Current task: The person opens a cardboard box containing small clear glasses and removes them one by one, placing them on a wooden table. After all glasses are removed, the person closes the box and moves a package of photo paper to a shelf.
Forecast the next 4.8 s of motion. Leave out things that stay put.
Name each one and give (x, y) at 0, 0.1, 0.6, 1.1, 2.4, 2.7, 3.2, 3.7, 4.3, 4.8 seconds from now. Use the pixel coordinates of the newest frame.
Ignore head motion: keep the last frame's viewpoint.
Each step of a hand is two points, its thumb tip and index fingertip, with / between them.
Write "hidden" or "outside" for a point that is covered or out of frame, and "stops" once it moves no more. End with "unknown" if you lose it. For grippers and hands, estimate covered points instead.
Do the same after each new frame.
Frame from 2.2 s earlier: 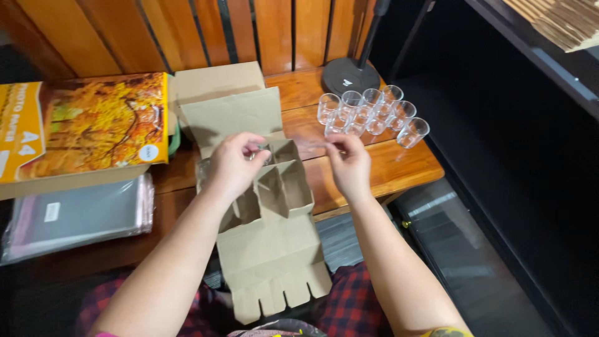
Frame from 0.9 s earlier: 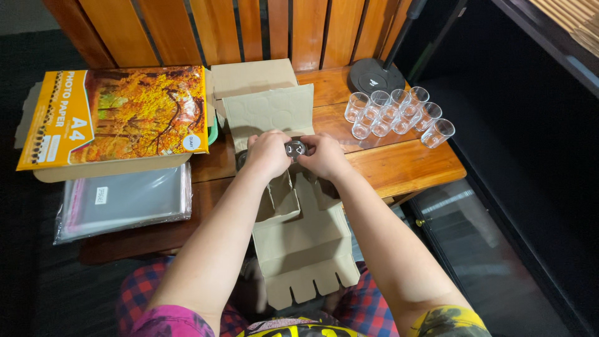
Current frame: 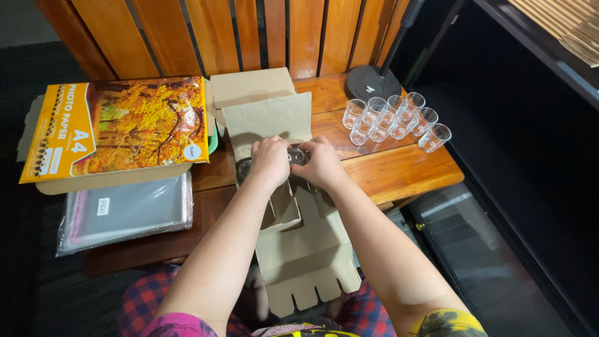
small clear shot glass: (297, 155) (298, 156) (308, 144) (335, 143) (414, 144) (413, 143) (414, 141) stops
left hand: (289, 164)/(289, 150) (293, 166)/(290, 148) (312, 155)/(301, 133) (340, 151)/(338, 149) (418, 157)/(406, 141) (420, 155)/(408, 139) (422, 153)/(409, 136) (422, 155)/(410, 141) (350, 178)/(345, 164) (264, 163)/(255, 149)
right hand: (292, 168)/(298, 149) (292, 168)/(299, 149) (313, 152)/(322, 132) (343, 155)/(360, 125) (411, 153)/(426, 148) (414, 152)/(428, 147) (411, 149)/(428, 143) (409, 152)/(426, 145) (399, 154)/(404, 150) (304, 157)/(300, 149)

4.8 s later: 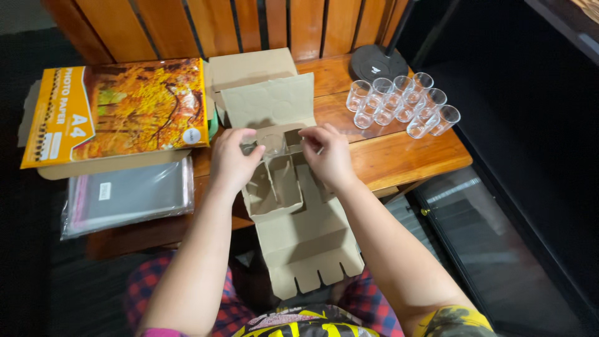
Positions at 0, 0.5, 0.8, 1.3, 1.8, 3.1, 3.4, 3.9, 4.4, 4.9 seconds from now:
small clear shot glass: (271, 146) (269, 147) (271, 147) (272, 146) (270, 142) (386, 127) (395, 129) stops
left hand: (264, 149)/(254, 134) (265, 154)/(260, 136) (265, 157)/(261, 136) (266, 159)/(261, 141) (268, 158)/(262, 134) (386, 139)/(376, 120) (395, 137)/(387, 124) (398, 135)/(389, 128) (399, 141)/(386, 129) (319, 148)/(318, 137)
right hand: (305, 142)/(300, 134) (286, 153)/(280, 134) (284, 155)/(280, 132) (279, 159)/(277, 134) (276, 159)/(278, 133) (384, 137)/(406, 121) (395, 137)/(414, 124) (396, 134)/(416, 125) (402, 138)/(418, 135) (359, 133)/(364, 129)

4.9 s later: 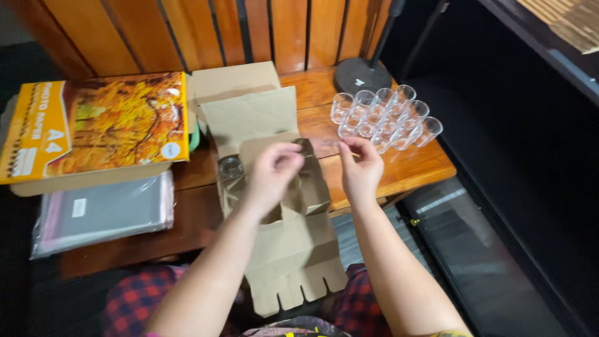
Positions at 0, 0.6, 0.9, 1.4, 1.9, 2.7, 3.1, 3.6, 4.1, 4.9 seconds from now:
small clear shot glass: (230, 168) (230, 165) (230, 167) (231, 166) (227, 166) (252, 152) (304, 159) (352, 152) (366, 137) (366, 138)
left hand: (301, 159)/(299, 148) (220, 174)/(219, 163) (224, 178)/(220, 160) (224, 179)/(220, 160) (220, 180)/(218, 162) (239, 165)/(241, 162) (303, 165)/(294, 157) (358, 166)/(345, 145) (368, 152)/(352, 138) (368, 154)/(355, 139)
right hand: (341, 143)/(346, 140) (245, 166)/(241, 156) (245, 170)/(237, 158) (243, 170)/(236, 159) (231, 180)/(232, 162) (249, 163)/(262, 140) (298, 179)/(318, 150) (346, 164)/(367, 152) (363, 149)/(375, 144) (364, 153)/(375, 145)

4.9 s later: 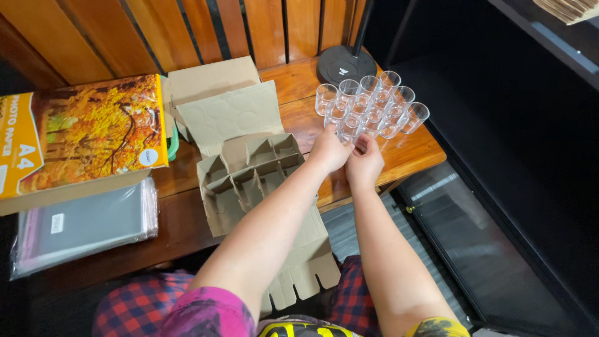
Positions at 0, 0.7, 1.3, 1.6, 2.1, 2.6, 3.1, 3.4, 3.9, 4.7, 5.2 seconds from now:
left hand: (353, 145)/(338, 130) (213, 306)/(226, 284) (244, 302)/(223, 283) (233, 275)/(213, 275) (226, 230)/(211, 208) (225, 203)/(216, 196) (226, 189)/(194, 173) (226, 186)/(195, 178) (212, 114)/(197, 82) (225, 198)/(232, 188) (243, 201)/(231, 182)
right hand: (349, 144)/(360, 135) (333, 263)/(336, 256) (348, 265)/(327, 260) (329, 243)/(330, 234) (304, 208)/(299, 194) (300, 183)/(298, 178) (295, 180)/(298, 160) (279, 195)/(278, 185) (255, 222)/(265, 195) (263, 223)/(274, 194) (262, 215)/(274, 176)

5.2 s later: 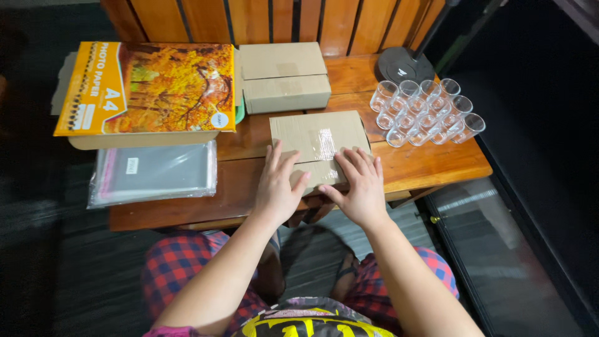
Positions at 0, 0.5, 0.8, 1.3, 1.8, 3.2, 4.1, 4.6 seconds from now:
orange A4 photo paper pack: (150, 88) (150, 88) (154, 89) (154, 87) (153, 88) (338, 91) outside outside
left hand: (308, 174)/(297, 154) (140, 117)/(136, 114) (68, 120)/(43, 114) (78, 119)/(67, 119) (71, 114)/(65, 118) (231, 108)/(224, 107) outside outside
right hand: (319, 191)/(336, 156) (273, 143)/(274, 133) (237, 128)/(243, 119) (229, 117)/(236, 120) (221, 113)/(232, 114) (433, 176)/(432, 156) outside outside

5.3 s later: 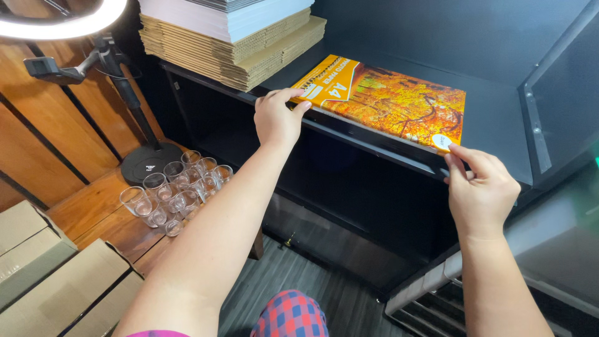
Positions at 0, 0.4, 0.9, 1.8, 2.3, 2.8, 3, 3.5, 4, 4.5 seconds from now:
cardboard box with dividers: (70, 298) (70, 298) (70, 298) (70, 298) (70, 298) (70, 298) (63, 327) outside outside (82, 329)
orange A4 photo paper pack: (382, 100) (385, 99) (381, 104) (298, 117) stops
left hand: (306, 104)/(303, 92) (309, 100)/(307, 89) (289, 136)/(279, 113) (92, 276)/(88, 270) outside outside outside outside outside outside
right hand: (451, 156)/(452, 148) (451, 151)/(452, 144) (445, 148)/(460, 137) (451, 143)/(457, 135) unknown

